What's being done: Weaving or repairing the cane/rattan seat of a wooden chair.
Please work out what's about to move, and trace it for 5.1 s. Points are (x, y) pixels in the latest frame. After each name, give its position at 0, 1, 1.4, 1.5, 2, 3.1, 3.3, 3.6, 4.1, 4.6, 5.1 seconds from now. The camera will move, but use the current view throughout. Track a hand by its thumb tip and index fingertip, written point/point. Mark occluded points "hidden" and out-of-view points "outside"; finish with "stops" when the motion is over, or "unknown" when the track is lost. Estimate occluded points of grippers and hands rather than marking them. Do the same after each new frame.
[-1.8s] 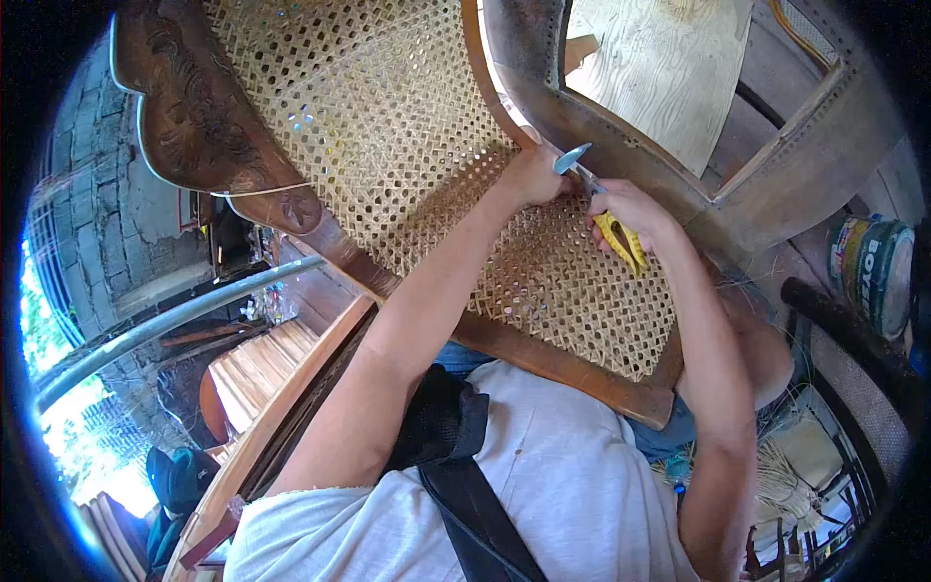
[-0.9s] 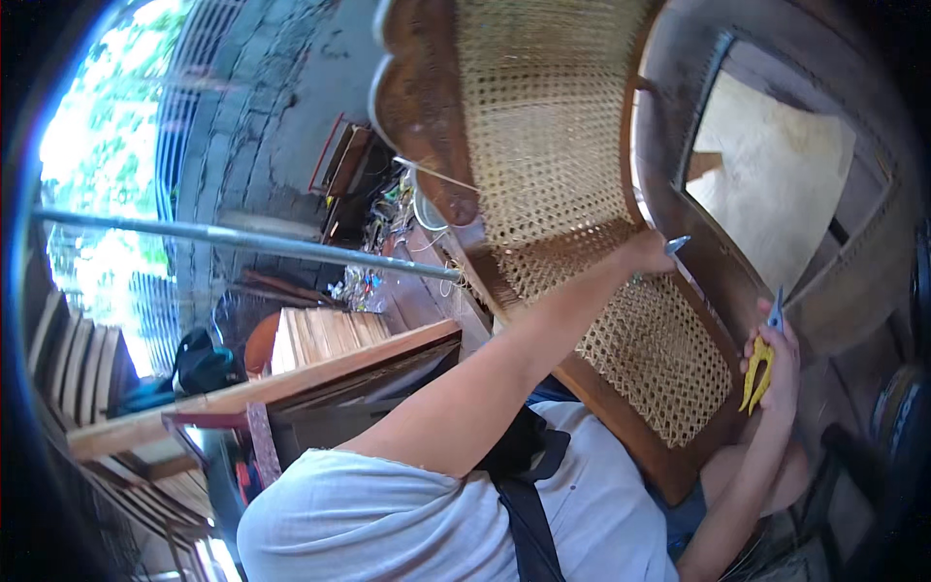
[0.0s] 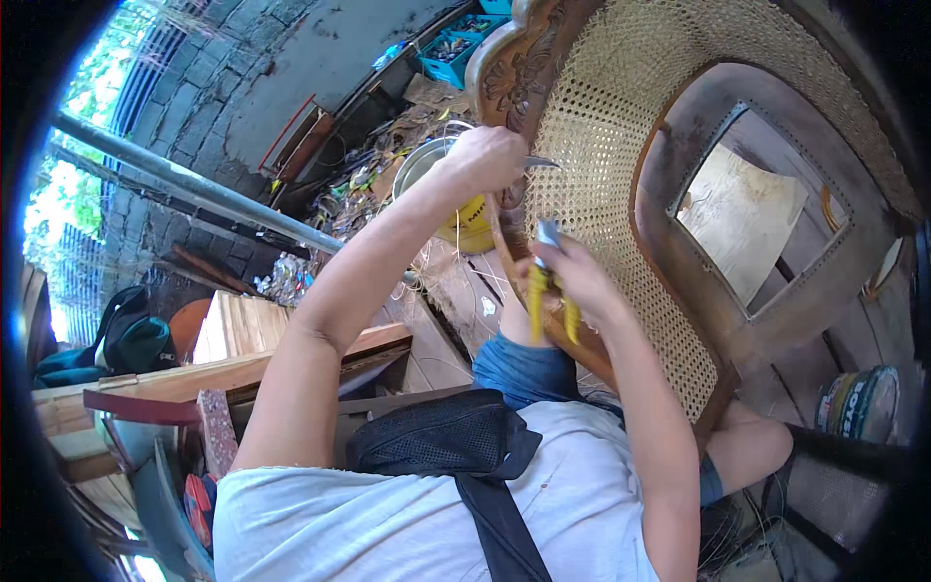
yellow-handled pliers: (550, 276) hidden hidden hidden hidden hidden hidden (642, 492) stops
small knife with pale blue handle: (532, 162) (437, 18) outside outside hidden hidden hidden hidden hidden hidden (580, 356)
long thin rattan strand: (454, 128) hidden hidden hidden (479, 24) hidden hidden hidden hidden (482, 145) (505, 277)
left hand: (511, 168)/(506, 166) (454, 25)/(450, 31) outside outside/(527, 4) outside/(577, 8) outside outside outside outside/(528, 6) (571, 171)/(575, 178) (572, 316)/(585, 310)
right hand: (549, 245)/(540, 253) (644, 484)/(652, 469) (651, 432)/(650, 422) (631, 326)/(630, 320) (574, 187)/(578, 159) (545, 180)/(546, 180) (546, 177)/(548, 178) (546, 178)/(552, 175) (541, 202)/(539, 176) (576, 288)/(581, 249) (589, 389)/(582, 337)

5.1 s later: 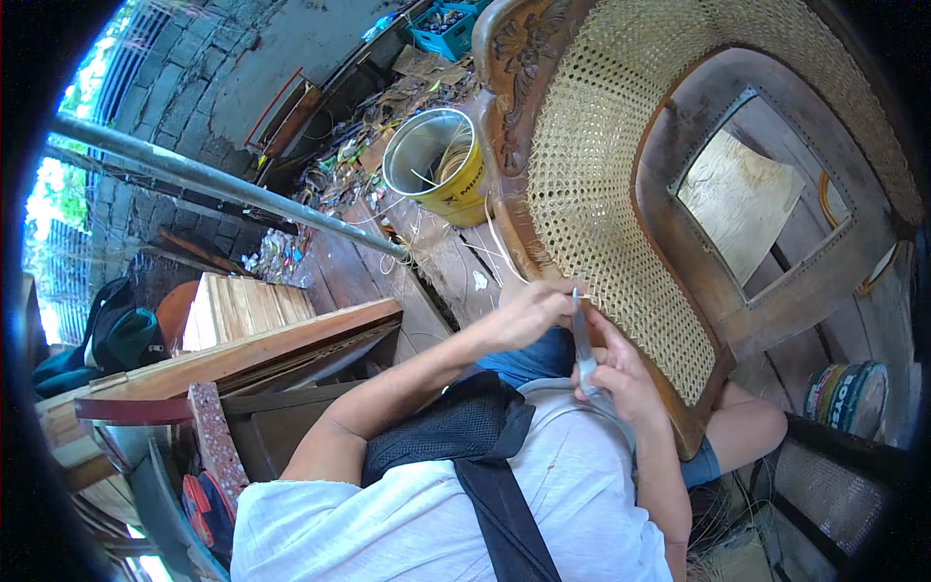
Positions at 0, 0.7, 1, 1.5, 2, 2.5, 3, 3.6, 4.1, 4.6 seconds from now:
small knife with pale blue handle: (582, 338) (603, 272) (674, 219) (712, 256) (596, 198) (541, 187) (537, 180) (536, 183) (533, 196) (530, 193)
long thin rattan strand: (506, 255) (572, 274) (560, 198) (522, 204) (573, 197) (537, 157) (535, 158) (532, 155) (537, 152) (539, 149)
left hand: (574, 297)/(587, 290) (566, 273)/(564, 262) (477, 196)/(472, 195) (406, 147)/(406, 126) (553, 192)/(552, 190) (535, 139)/(530, 138) stops
right hand: (590, 372)/(583, 318) (590, 280)/(598, 275) (667, 218)/(674, 224) (693, 247)/(692, 252) (585, 204)/(593, 203) (541, 197)/(544, 189) (534, 185)/(537, 189) (535, 189)/(540, 190) (530, 184)/(534, 187) (529, 178)/(534, 185)

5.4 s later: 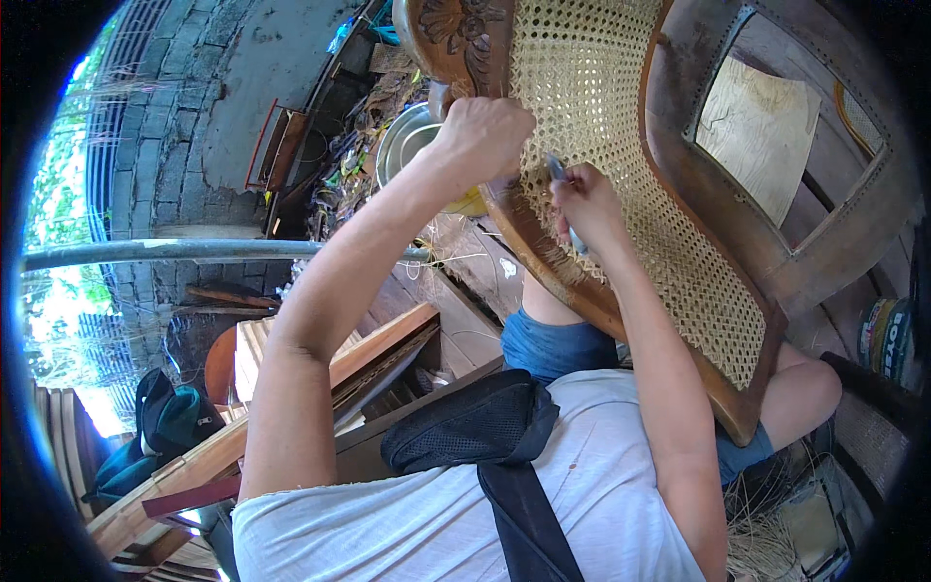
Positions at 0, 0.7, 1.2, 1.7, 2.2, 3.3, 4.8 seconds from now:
small knife with pale blue handle: (564, 196) (664, 201) (554, 178) (562, 170) (565, 191) (642, 200) (573, 213)
long thin rattan strand: (419, 131) (464, 128) (390, 111) (402, 120) (393, 131) (457, 130) (419, 126)
left hand: (514, 137)/(508, 138) (594, 175)/(590, 168) (535, 133)/(527, 128) (533, 125)/(524, 121) (535, 121)/(522, 116) (588, 167)/(588, 160) (543, 137)/(534, 132)
right hand: (548, 184)/(556, 188) (650, 209)/(658, 217) (561, 191)/(563, 181) (546, 173)/(551, 175) (546, 173)/(548, 177) (644, 201)/(653, 218) (553, 178)/(562, 188)

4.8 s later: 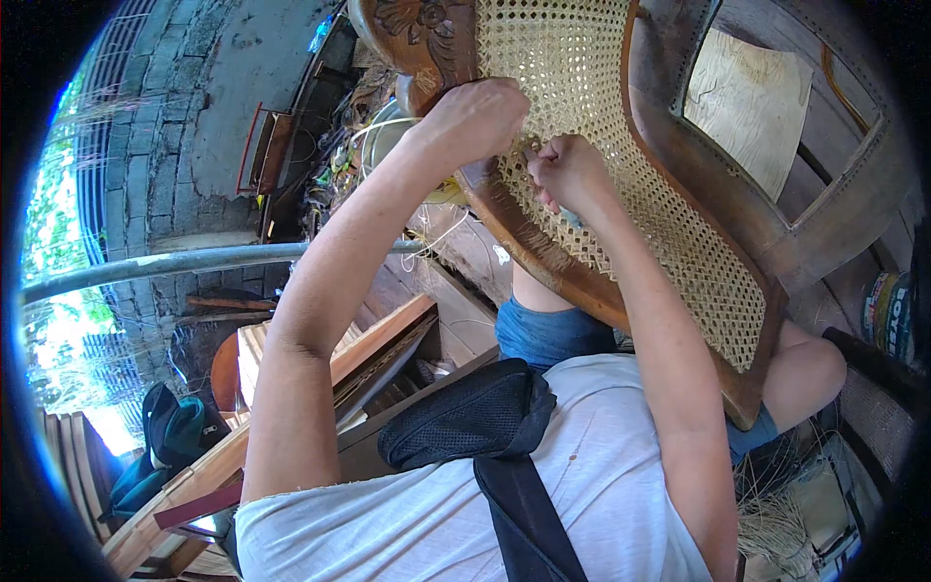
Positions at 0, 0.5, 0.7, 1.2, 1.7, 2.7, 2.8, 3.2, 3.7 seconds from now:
small knife with pale blue handle: (556, 196) hidden hidden hidden hidden hidden hidden hidden (572, 146)
long thin rattan strand: (390, 122) (413, 128) (436, 125) (402, 115) (418, 124) (417, 122) (420, 123) (434, 126) (485, 129)
left hand: (519, 121)/(508, 117) (519, 139)/(523, 135) (575, 155)/(574, 146) (534, 127)/(525, 124) (530, 144)/(529, 142) (543, 138)/(540, 135) (542, 144)/(540, 140) (538, 158)/(537, 154) (470, 132)/(452, 124)
right hand: (532, 162)/(544, 171) (613, 177)/(639, 189) (633, 169)/(651, 183) (554, 167)/(561, 168) (555, 157)/(578, 178) (564, 175)/(576, 171) (567, 175)/(580, 175) (597, 177)/(626, 188) (543, 152)/(548, 153)

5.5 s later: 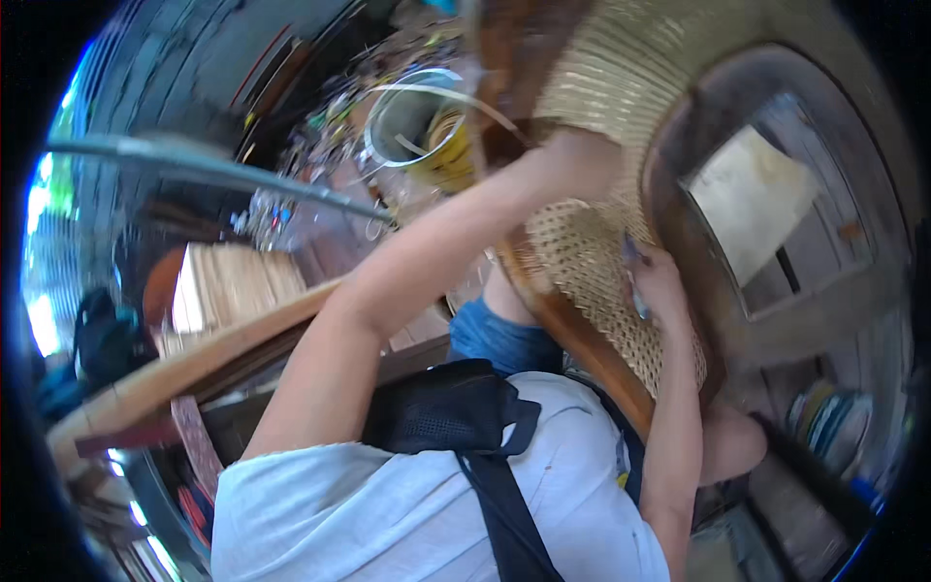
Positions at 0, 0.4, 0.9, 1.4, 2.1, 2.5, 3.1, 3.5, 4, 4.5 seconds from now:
small knife with pale blue handle: (634, 269) (590, 223) (587, 212) hidden hidden hidden hidden hidden (654, 272) (646, 267)
long thin rattan strand: (458, 96) (470, 101) (471, 100) (472, 103) (473, 101) (489, 109) (478, 109) (477, 108) (485, 108) (475, 111)
left hand: (620, 192)/(613, 188) (588, 181)/(582, 172) (581, 180)/(579, 171) (576, 174)/(576, 174) (602, 152)/(614, 152) (633, 208)/(614, 207) (587, 187)/(580, 182) (578, 194)/(581, 192) (574, 192)/(568, 181) (564, 189)/(562, 189)
right hand: (638, 251)/(631, 250) (596, 235)/(599, 232) (592, 221)/(592, 220) (592, 221)/(593, 220) (595, 209)/(613, 221) (653, 233)/(663, 251) (605, 225)/(606, 220) (592, 225)/(606, 225) (643, 242)/(649, 249) (633, 240)/(633, 233)

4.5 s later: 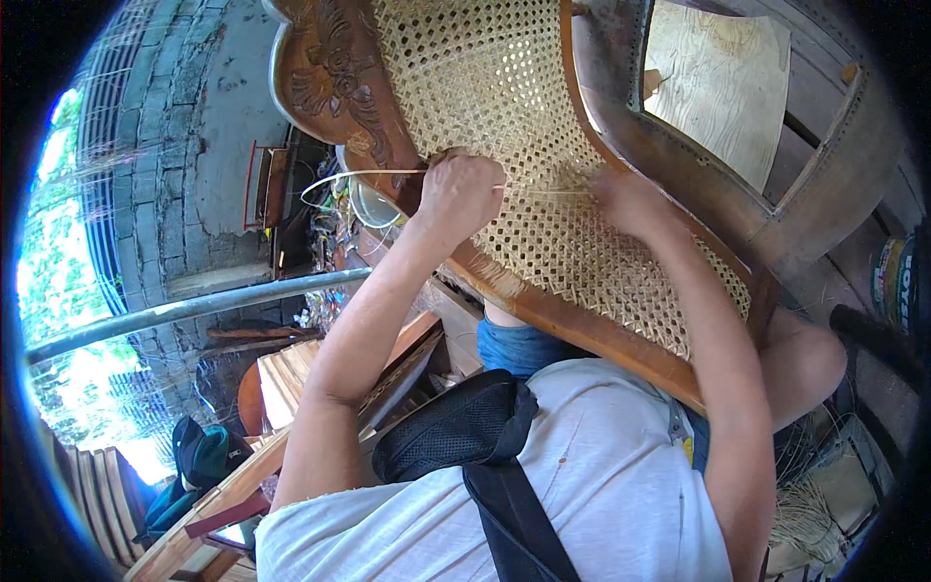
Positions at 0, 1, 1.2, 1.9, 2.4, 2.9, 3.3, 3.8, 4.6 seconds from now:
small knife with pale blue handle: (617, 214) (592, 213) (562, 205) hidden hidden (579, 209) hidden hidden (704, 177)
left hand: (490, 189)/(490, 189) (531, 163)/(523, 159) (520, 166)/(511, 166) (518, 169)/(516, 163) (557, 192)/(551, 185) (546, 180)/(539, 172) (545, 187)/(536, 178) (542, 189)/(547, 175) (626, 175)/(621, 177)
right hand: (601, 192)/(600, 184) (603, 217)/(601, 208) (575, 211)/(575, 204) (567, 198)/(576, 200) (609, 196)/(635, 189) (593, 207)/(594, 196) (573, 195)/(582, 185) (616, 196)/(630, 192) (674, 143)/(671, 151)

